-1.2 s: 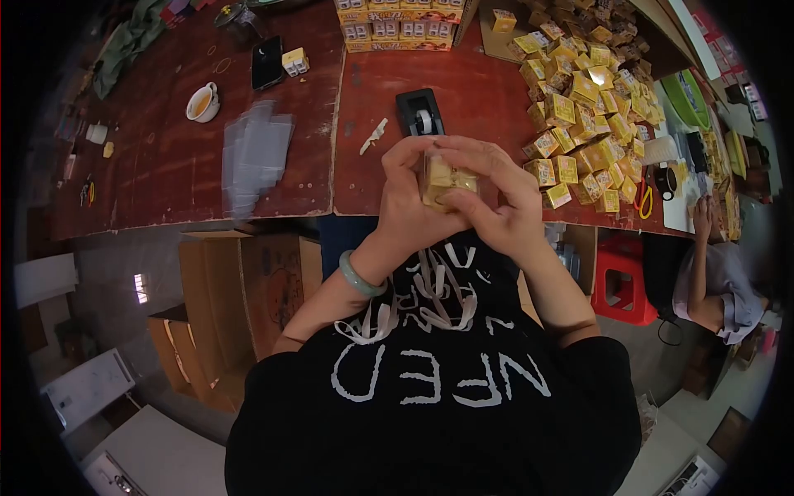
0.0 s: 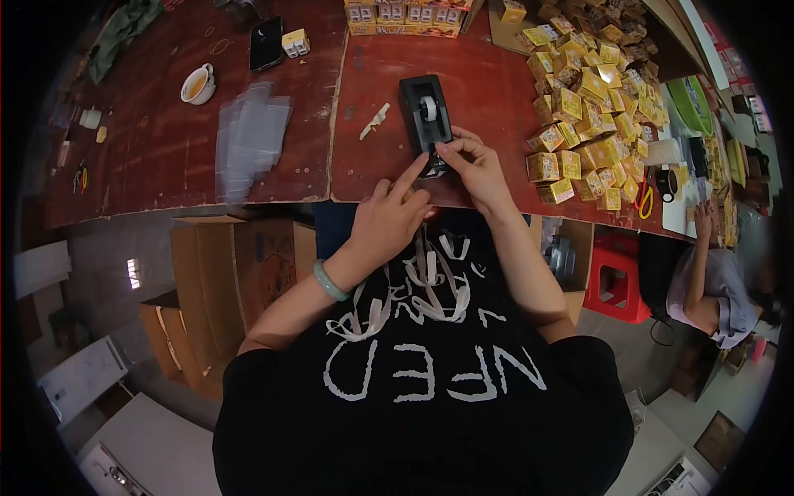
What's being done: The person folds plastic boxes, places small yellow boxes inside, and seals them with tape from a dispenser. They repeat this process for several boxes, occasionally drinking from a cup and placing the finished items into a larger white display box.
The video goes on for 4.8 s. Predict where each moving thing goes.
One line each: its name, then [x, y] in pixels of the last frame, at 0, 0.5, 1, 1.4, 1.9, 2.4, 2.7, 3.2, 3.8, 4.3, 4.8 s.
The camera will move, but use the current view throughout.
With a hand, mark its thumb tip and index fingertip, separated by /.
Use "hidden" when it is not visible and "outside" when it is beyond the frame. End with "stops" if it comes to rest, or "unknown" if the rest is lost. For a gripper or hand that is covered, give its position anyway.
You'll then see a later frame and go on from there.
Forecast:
yellow box in clear plastic case: hidden hidden [464, 189] [491, 179] [492, 157] [482, 143] [470, 134] [397, 183] outside stops
left hand: [426, 209]/[419, 204] [422, 210]/[421, 202] [491, 226]/[478, 171] [511, 216]/[498, 153] [514, 192]/[493, 119] [504, 176]/[488, 90] [493, 164]/[466, 77] [360, 126]/[456, 119] [296, 117]/[296, 99] [280, 141]/[230, 123] [297, 134]/[240, 113]
right hand: [438, 150]/[438, 153] [440, 181]/[441, 182] [517, 170]/[498, 145] [517, 151]/[524, 110] [489, 168]/[502, 153] [475, 157]/[488, 125] [475, 148]/[485, 92] [462, 205]/[375, 113] outside outside [419, 142]/[404, 104]

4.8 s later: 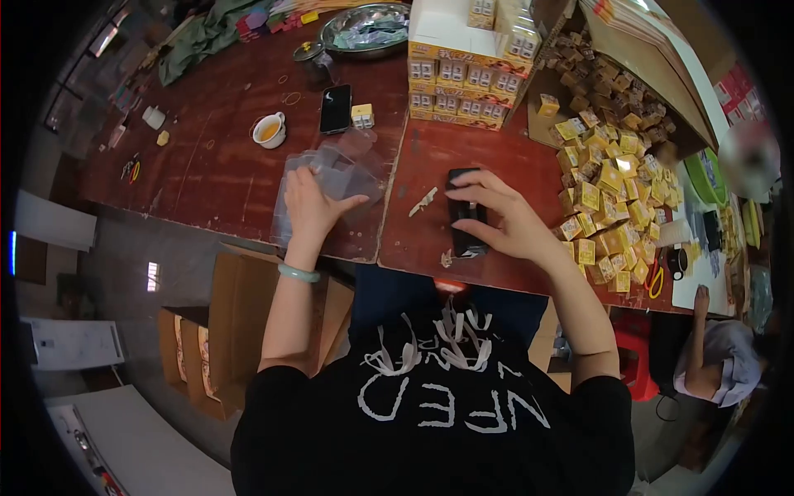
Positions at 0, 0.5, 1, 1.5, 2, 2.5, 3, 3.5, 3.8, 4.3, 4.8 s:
clear folding plastic box: [333, 180] [431, 225] [456, 249] [398, 215] [415, 225] [456, 249] [483, 236] [494, 237] [488, 233] [496, 257] [497, 263]
small yellow box: [548, 105] [548, 105] [548, 105] [540, 100] [527, 215] [517, 230] [532, 210] [526, 212] [505, 221] [495, 254] [494, 264]
flat clear plastic box blank: [362, 151] [366, 188] stops
left hand: [359, 202]/[314, 172] [440, 253]/[424, 198] [471, 260]/[460, 212] [422, 227]/[395, 182] [439, 246]/[413, 192] [470, 262]/[448, 215] [500, 257]/[476, 205] [505, 255]/[491, 205] [497, 249]/[489, 198] [508, 276]/[498, 229] [504, 283]/[487, 224]
right hand: [461, 229]/[454, 197] [433, 233]/[427, 227] [457, 253]/[467, 206] [535, 106]/[546, 91] [517, 223]/[543, 199] [517, 236]/[530, 213] [520, 227]/[541, 197] [519, 234]/[538, 207] [512, 248]/[516, 221] [517, 240]/[500, 223] [500, 262]/[499, 236]

